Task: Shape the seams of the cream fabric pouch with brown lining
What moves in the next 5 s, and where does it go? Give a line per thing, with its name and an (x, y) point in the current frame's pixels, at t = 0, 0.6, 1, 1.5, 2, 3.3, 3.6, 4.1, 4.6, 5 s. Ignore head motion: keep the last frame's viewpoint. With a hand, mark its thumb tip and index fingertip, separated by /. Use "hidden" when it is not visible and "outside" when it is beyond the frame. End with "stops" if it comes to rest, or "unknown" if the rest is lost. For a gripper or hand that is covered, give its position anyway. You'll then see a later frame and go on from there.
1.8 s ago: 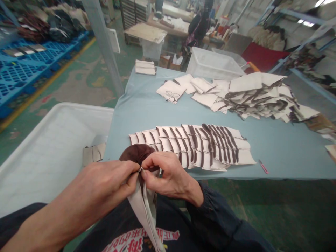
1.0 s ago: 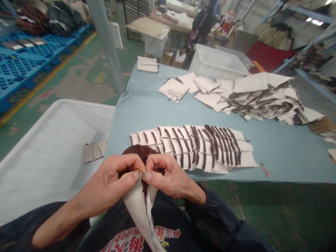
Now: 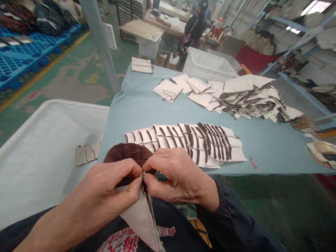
cream fabric pouch with brown lining: (139, 188) (131, 200) (130, 204) (137, 199) (141, 200) (137, 194) (132, 194) (130, 189) (130, 181) (127, 179)
left hand: (136, 176)/(138, 191) (133, 184)/(127, 197) (131, 188)/(127, 203) (138, 185)/(135, 197) (146, 184)/(140, 193) (139, 186)/(132, 195) (135, 185)/(129, 195) (133, 177)/(126, 192) (133, 169)/(126, 183) (133, 173)/(125, 184)
right hand: (147, 174)/(145, 181) (142, 178)/(139, 192) (140, 189)/(139, 192) (144, 180)/(139, 181) (151, 176)/(154, 187) (152, 179)/(146, 173) (139, 182)/(137, 181) (136, 176)/(136, 181) (140, 164)/(141, 175) (138, 167)/(136, 171)

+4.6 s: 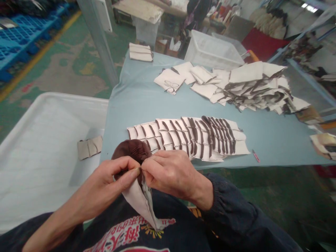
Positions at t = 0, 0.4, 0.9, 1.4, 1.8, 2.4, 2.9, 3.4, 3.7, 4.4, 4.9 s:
cream fabric pouch with brown lining: (138, 181) (135, 180) (131, 181) (129, 184) (125, 184) (121, 187) (123, 187) (128, 184) (128, 184) (122, 180) (124, 182)
left hand: (140, 169)/(134, 184) (141, 173)/(132, 184) (133, 173)/(131, 182) (130, 173)/(130, 182) (120, 172)/(115, 185) (114, 175)/(107, 187) (110, 177)/(118, 184) (105, 172)/(130, 174) (114, 173)/(131, 171) (121, 173)/(122, 181) (119, 177)/(109, 193)
right hand: (147, 164)/(149, 175) (145, 166)/(144, 170) (139, 170)/(140, 172) (137, 173)/(140, 176) (131, 172)/(131, 174) (124, 181)/(127, 182) (124, 183)/(125, 180) (129, 170)/(130, 174) (129, 174)/(132, 173) (136, 169)/(131, 176) (128, 178)/(130, 188)

